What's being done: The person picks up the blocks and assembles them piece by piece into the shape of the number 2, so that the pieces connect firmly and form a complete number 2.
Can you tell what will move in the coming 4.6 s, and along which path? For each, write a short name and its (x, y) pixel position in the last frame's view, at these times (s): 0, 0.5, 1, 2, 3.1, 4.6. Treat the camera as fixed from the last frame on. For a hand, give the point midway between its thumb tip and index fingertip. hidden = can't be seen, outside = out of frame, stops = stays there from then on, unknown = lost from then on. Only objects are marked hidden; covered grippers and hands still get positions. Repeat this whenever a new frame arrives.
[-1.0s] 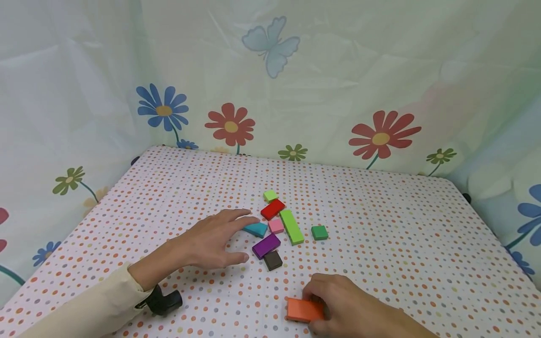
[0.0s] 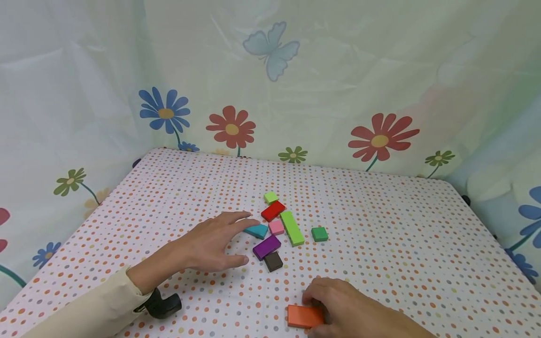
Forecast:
long lime green block: (292, 228) (292, 228) (292, 228) (292, 229) (290, 224) (264, 302)
right hand: (317, 322) (314, 274) (312, 246) (306, 244) (310, 232) (289, 308)

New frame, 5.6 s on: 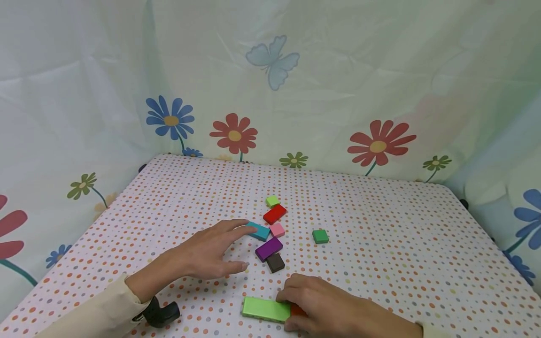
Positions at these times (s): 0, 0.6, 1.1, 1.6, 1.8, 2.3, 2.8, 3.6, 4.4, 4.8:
right hand: (292, 318) (292, 317) (293, 318) (290, 312) (289, 298) (290, 268) (290, 249) stops

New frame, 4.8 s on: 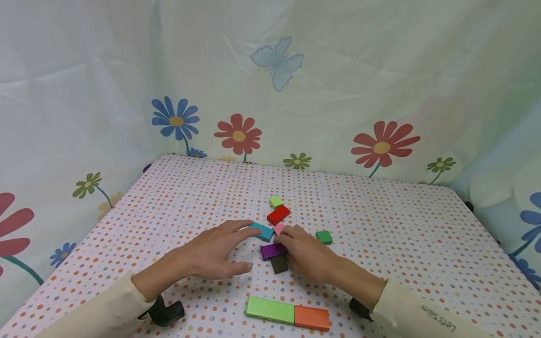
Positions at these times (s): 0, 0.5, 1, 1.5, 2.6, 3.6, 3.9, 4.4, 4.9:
purple rectangular block: (273, 251) (273, 251) (274, 251) (278, 247) (279, 281) (272, 283) stops
right hand: (291, 251) (291, 251) (293, 251) (296, 248) (299, 279) (290, 279) stops

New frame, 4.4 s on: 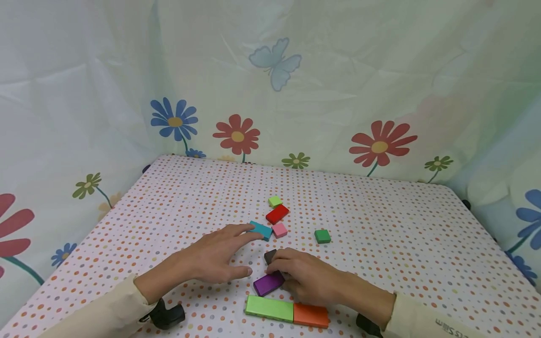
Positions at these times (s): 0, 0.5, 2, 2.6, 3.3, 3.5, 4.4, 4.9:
right hand: (287, 279) (287, 279) (288, 259) (296, 236) (295, 225) (294, 221) (290, 215) (289, 215)

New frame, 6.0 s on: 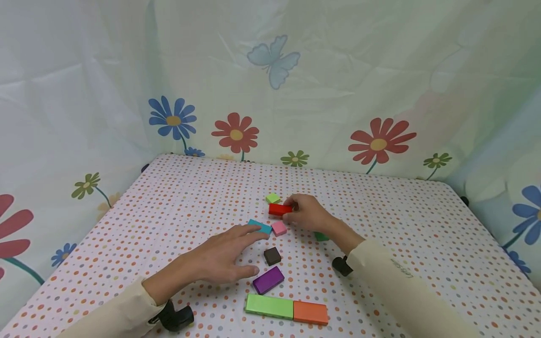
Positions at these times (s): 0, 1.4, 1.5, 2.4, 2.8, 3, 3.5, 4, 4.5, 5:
red rectangular block: (281, 210) (288, 243) (289, 246) (291, 262) stops
right hand: (295, 212) (304, 244) (304, 246) (305, 262) (304, 264) (304, 265) (303, 264) (304, 265) (304, 265) (313, 242)

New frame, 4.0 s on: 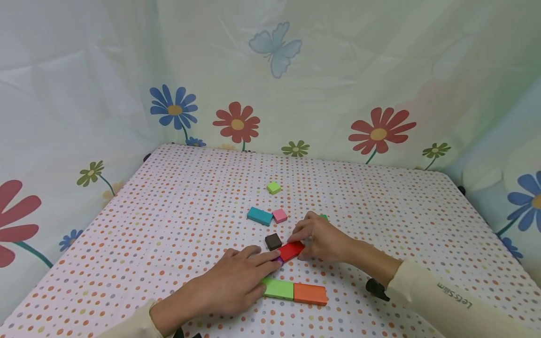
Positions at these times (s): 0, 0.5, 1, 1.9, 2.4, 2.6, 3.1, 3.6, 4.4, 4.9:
small dark green square block: (324, 218) (324, 218) (324, 218) (321, 221) (318, 225) (315, 227) (312, 231) (309, 237) stops
right hand: (304, 251) (304, 251) (313, 230) (332, 223) (327, 227) (325, 230) (322, 235) (319, 239) (317, 243) (315, 242)

